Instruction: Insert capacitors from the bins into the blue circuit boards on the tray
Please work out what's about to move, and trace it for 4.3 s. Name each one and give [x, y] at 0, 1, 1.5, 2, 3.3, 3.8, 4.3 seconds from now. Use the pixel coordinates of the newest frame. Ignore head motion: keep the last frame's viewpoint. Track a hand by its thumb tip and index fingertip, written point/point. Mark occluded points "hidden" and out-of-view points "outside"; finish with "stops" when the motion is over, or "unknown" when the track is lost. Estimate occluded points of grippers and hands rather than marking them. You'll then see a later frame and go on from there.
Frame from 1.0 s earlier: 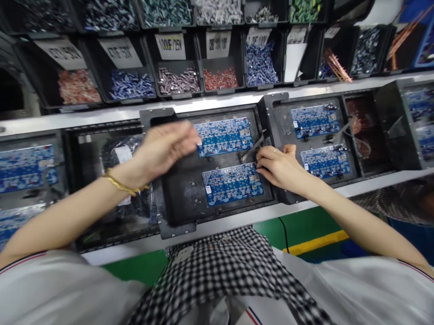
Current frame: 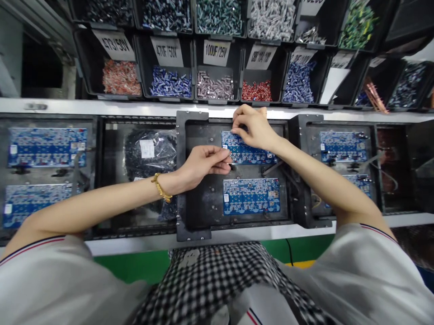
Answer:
small orange ceramic capacitors: [230, 155] [236, 144] hidden hidden hidden hidden hidden
small grey capacitors: hidden hidden hidden hidden [225, 130] [242, 181] [268, 208]
left hand: [232, 152]/[230, 159] [205, 121]/[205, 125] [223, 73]/[217, 92] [280, 60]/[278, 60] [223, 132]/[229, 131] [241, 180]/[240, 190] [252, 227]/[260, 232]
right hand: [233, 128]/[236, 133] [233, 147]/[238, 151] [234, 179]/[236, 182] [233, 178]/[235, 181] [234, 182]/[235, 184] [244, 185]/[240, 184] [272, 209]/[268, 211]

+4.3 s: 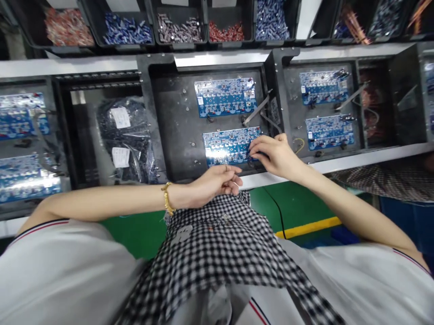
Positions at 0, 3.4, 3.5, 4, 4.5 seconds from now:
bunch of blue capacitors: hidden outside [176, 34] [215, 138] [201, 137]
left hand: [234, 171]/[242, 173] outside [177, 32]/[179, 22] [216, 131]/[218, 137] [207, 119]/[211, 131]
right hand: [253, 153]/[251, 158] [223, 160]/[222, 163] [223, 161]/[222, 164] [219, 133]/[219, 134] [218, 156]/[223, 158]

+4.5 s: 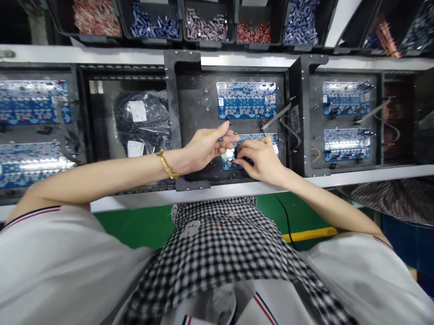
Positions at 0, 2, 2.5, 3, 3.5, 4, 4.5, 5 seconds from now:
bunch of blue capacitors: [221, 140] [270, 149] [266, 160] [266, 159] hidden hidden hidden hidden
bunch of blue capacitors: hidden hidden hidden [179, 11] [230, 118] [230, 116] [231, 117] [246, 113]
left hand: [229, 122]/[233, 135] [209, 59]/[211, 86] unknown
right hand: [234, 159]/[238, 162] [268, 147]/[266, 150] [271, 156]/[268, 159] [267, 159]/[269, 159] [242, 103]/[239, 108] [236, 107]/[235, 110] [238, 108]/[238, 115] [250, 107]/[251, 111]

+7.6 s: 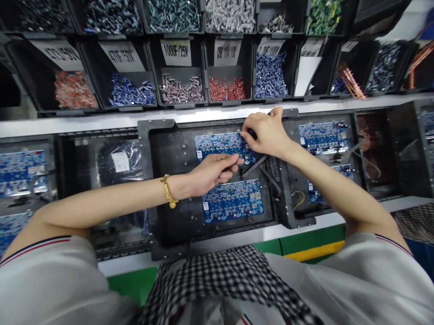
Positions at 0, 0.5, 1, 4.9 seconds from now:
brown capacitors: [238, 161] [229, 146] [232, 151] hidden
left hand: [237, 156]/[241, 165] [231, 140]/[230, 150] [232, 146]/[237, 152] [147, 46]/[161, 25]
right hand: [244, 134]/[245, 136] [240, 136]/[243, 139] [250, 133]/[245, 135] [256, 64]/[252, 74]

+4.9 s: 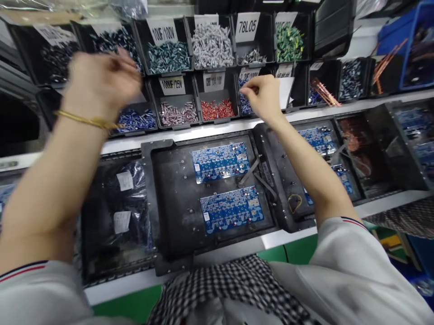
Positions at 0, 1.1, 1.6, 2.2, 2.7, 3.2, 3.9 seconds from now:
dark blue capacitors: [122, 56] [234, 164] [237, 161] [241, 182] [243, 199] [240, 187] [246, 188]
left hand: [148, 85]/[159, 70] [231, 160]/[236, 166] [230, 160]/[237, 159] [237, 180]/[245, 181] [241, 202]/[247, 201] [238, 184]/[240, 188] [241, 184]/[246, 193]
right hand: [238, 88]/[237, 95] [240, 142]/[237, 145] [241, 141]/[237, 146] [249, 177]/[246, 179] [253, 187]/[251, 190] stops

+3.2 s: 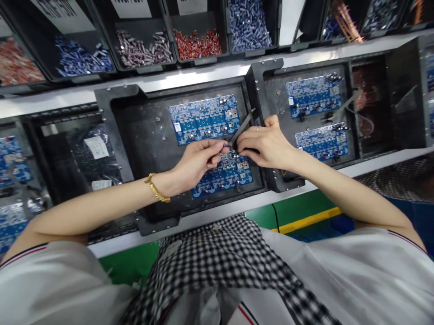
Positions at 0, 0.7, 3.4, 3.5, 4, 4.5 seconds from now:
bunch of black capacitors: hidden hidden hidden [134, 8] [205, 118] [206, 130]
right hand: [243, 148]/[240, 153] [238, 146]/[236, 150] [239, 87]/[237, 93] [239, 87]/[236, 94] [231, 88]/[230, 95] [241, 99]/[240, 99]

